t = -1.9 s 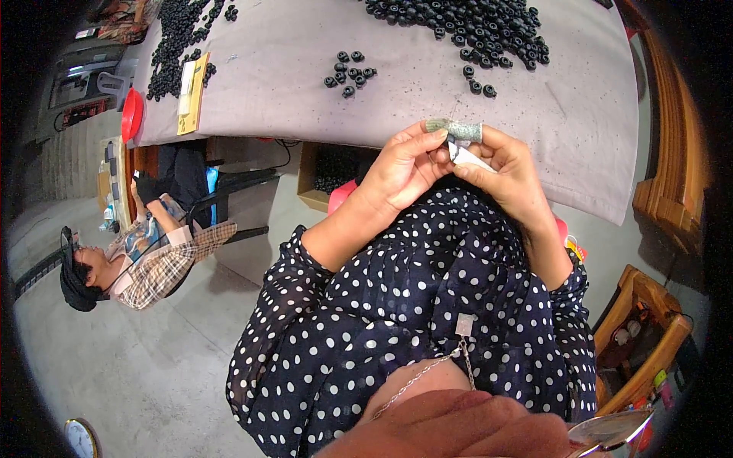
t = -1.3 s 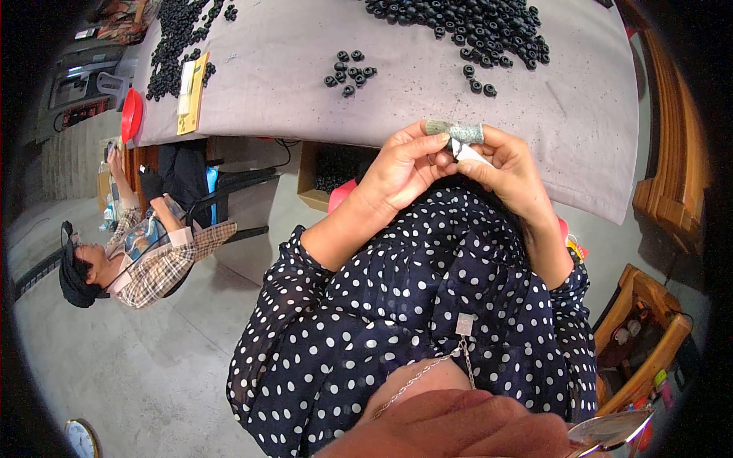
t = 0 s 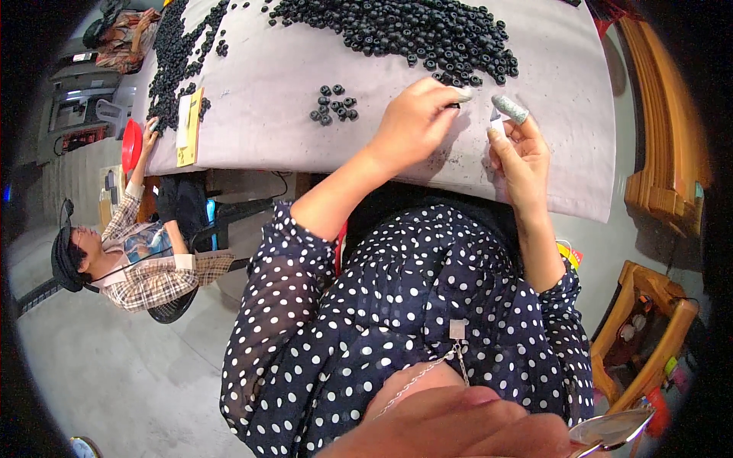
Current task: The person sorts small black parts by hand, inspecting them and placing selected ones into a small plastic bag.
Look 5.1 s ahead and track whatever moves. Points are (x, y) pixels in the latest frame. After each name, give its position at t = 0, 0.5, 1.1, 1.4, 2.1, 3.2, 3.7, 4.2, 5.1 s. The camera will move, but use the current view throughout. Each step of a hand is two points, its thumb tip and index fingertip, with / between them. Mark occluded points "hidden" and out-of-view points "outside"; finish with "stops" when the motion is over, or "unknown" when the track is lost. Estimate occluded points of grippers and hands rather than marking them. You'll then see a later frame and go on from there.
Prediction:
small blade with white wrapped handle: (497, 125) (459, 161) (456, 177) (460, 182) (464, 192) (462, 203) (456, 203) (457, 185) (452, 194)
small black bead: (455, 105) (439, 142) (439, 153) (445, 161) (446, 175) (442, 200) (439, 184) (439, 181) (434, 176)
left hand: (455, 115)/(462, 108) (429, 141)/(438, 134) (428, 149)/(439, 146) (433, 153)/(445, 157) (434, 166)/(438, 168) (429, 189)/(431, 187) (427, 176)/(428, 172) (428, 172)/(430, 171) (426, 167)/(430, 167)
right hand: (494, 131)/(496, 105) (454, 170)/(450, 142) (451, 185)/(448, 152) (457, 188)/(449, 160) (464, 201)/(454, 169) (459, 216)/(450, 185) (451, 217)/(445, 177) (454, 195)/(445, 168) (452, 204)/(445, 174)

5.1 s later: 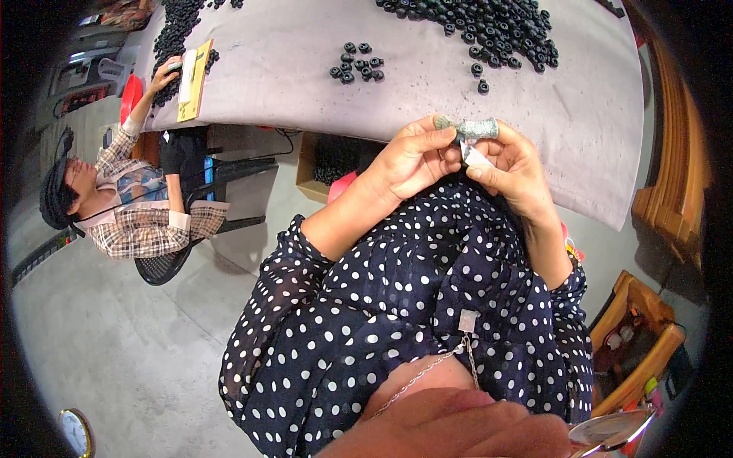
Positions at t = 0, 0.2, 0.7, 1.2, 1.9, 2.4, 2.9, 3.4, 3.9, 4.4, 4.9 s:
small blade with white wrapped handle: (474, 158) (472, 158) (474, 148) (657, 313) hidden hidden (533, 142) (514, 125) (486, 124) (483, 139) (482, 142)
small black bead: (483, 87) (483, 87) (483, 87) (483, 87) (483, 87) (483, 87) (483, 87) (482, 97) (480, 109) (466, 113) (471, 124)
left hand: (449, 129)/(453, 130) (449, 130)/(449, 132) (332, 53)/(330, 51) (376, 146)/(404, 95) (437, 289)/(512, 254) (447, 77)/(449, 68) (483, 79)/(482, 73) (475, 99)/(483, 90) (469, 103)/(479, 106) (454, 105)/(463, 106) (464, 115)/(472, 113)
right hand: (473, 167)/(468, 138) (469, 168)/(466, 137) (466, 161)/(462, 131) (633, 337)/(648, 271) (622, 401)/(659, 320) (573, 200)/(555, 126) (536, 139)/(519, 142) (512, 129)/(508, 124) (487, 131)/(487, 108) (485, 147)/(480, 116) (483, 148)/(479, 120)

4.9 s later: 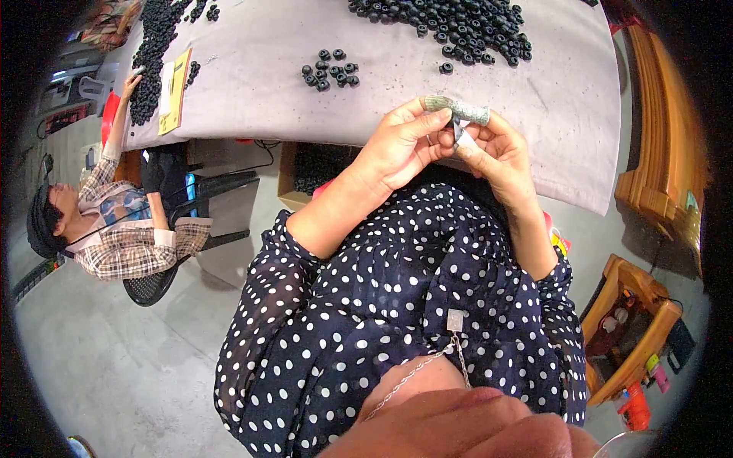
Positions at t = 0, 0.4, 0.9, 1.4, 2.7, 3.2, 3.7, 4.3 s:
small blade with white wrapped handle: (463, 137) (461, 138) (462, 139) (461, 141) (458, 134) (452, 128) (454, 117) (460, 99)
left hand: (442, 112)/(451, 109) (437, 109)/(447, 107) (440, 111)/(450, 108) (437, 116)/(450, 111) (436, 109)/(449, 101) (432, 104)/(444, 99) (433, 100)/(442, 95) (337, 43)/(333, 35)
right hand: (464, 144)/(459, 116) (462, 148)/(455, 120) (462, 148)/(455, 122) (462, 151)/(452, 123) (458, 144)/(449, 113) (454, 137)/(445, 109) (450, 126)/(442, 105) (458, 108)/(454, 84)

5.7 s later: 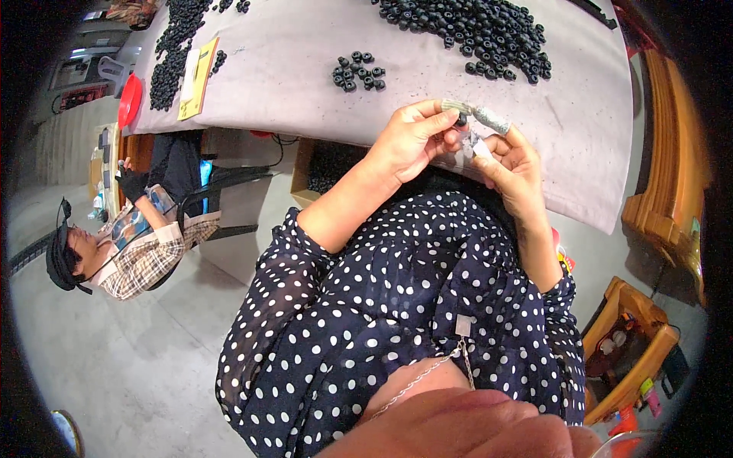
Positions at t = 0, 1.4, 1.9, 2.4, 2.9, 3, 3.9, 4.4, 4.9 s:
small black bead: (460, 119) (459, 123) (464, 125) (463, 126) (470, 132) (468, 131) (464, 131) (468, 136) (467, 130)
left hand: (452, 111)/(460, 115) (445, 115)/(452, 115) (450, 116)/(459, 117) (452, 119)/(457, 120) (457, 124)/(461, 126) stops

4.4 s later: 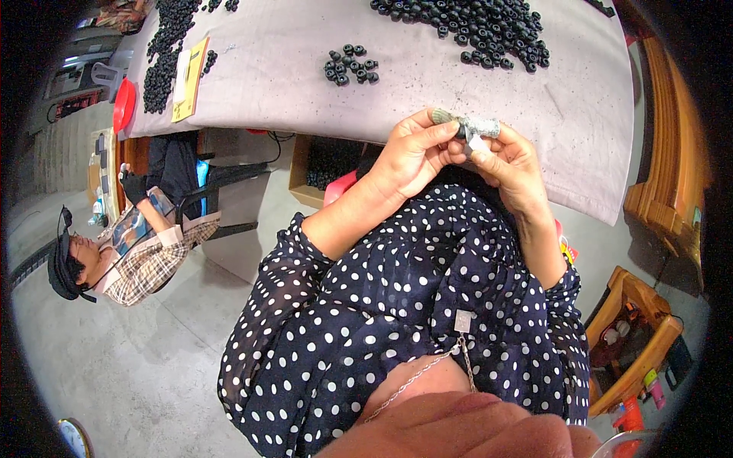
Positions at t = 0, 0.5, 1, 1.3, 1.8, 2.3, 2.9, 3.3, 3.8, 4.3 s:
small blade with white wrapped handle: (476, 143) (474, 145) (479, 140) (492, 129) (490, 127) (489, 128) (483, 130) (487, 135) (481, 141) (479, 140)
left hand: (448, 121)/(450, 122) (449, 118)/(450, 120) (454, 125)/(455, 123) (349, 50)/(346, 43) (433, 46)/(431, 39) (465, 51)/(469, 46) (464, 123)/(465, 111) (450, 108)/(457, 104) (455, 116)/(467, 107) (453, 115)/(461, 107)
right hand: (475, 155)/(468, 130) (473, 154)/(466, 127) (477, 151)/(469, 128) (488, 136)/(486, 112) (487, 132)/(484, 117) (485, 135)/(481, 121) (483, 140)/(480, 112) (487, 143)/(483, 116) (483, 148)/(475, 121) (479, 152)/(472, 122)

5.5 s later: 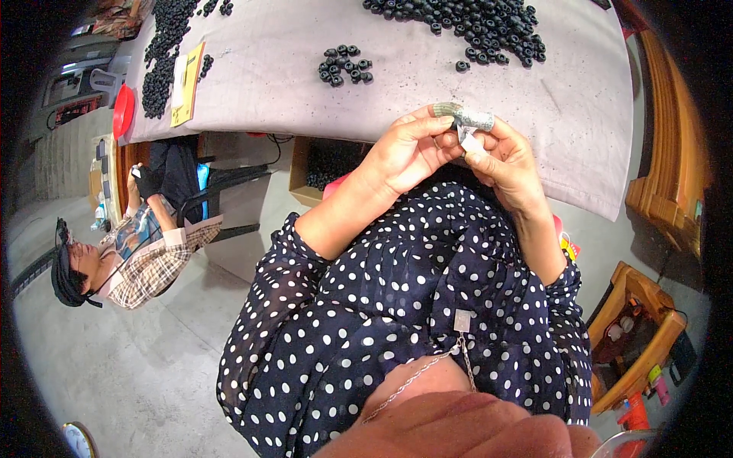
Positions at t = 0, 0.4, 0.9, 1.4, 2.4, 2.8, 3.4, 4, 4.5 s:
small blade with white wrapped handle: (470, 142) (470, 142) (468, 145) (474, 141) (472, 141) (483, 132) (494, 119) (474, 134) (467, 136)
small black bead: (454, 124) (455, 129) (452, 127) (456, 133) (456, 136) (405, 83) (336, 30) stops
small black bead: (462, 66) (462, 66) (462, 66) (462, 66) (462, 66) (462, 66) (452, 83) (441, 102) (453, 113)
left hand: (443, 119)/(455, 112) (445, 122)/(455, 116) (442, 119)/(454, 115) (445, 128)/(456, 121) (444, 126)/(455, 121) (356, 77)/(354, 66) (468, 68)/(465, 63) (429, 95)/(436, 96) (437, 102)/(448, 110)
right hand: (471, 151)/(462, 121) (470, 153)/(461, 124) (468, 155)/(459, 124) (471, 150)/(462, 125) (468, 153)/(460, 126) (479, 140)/(474, 114) (492, 127)/(486, 109) (472, 144)/(468, 113) (469, 149)/(463, 117)

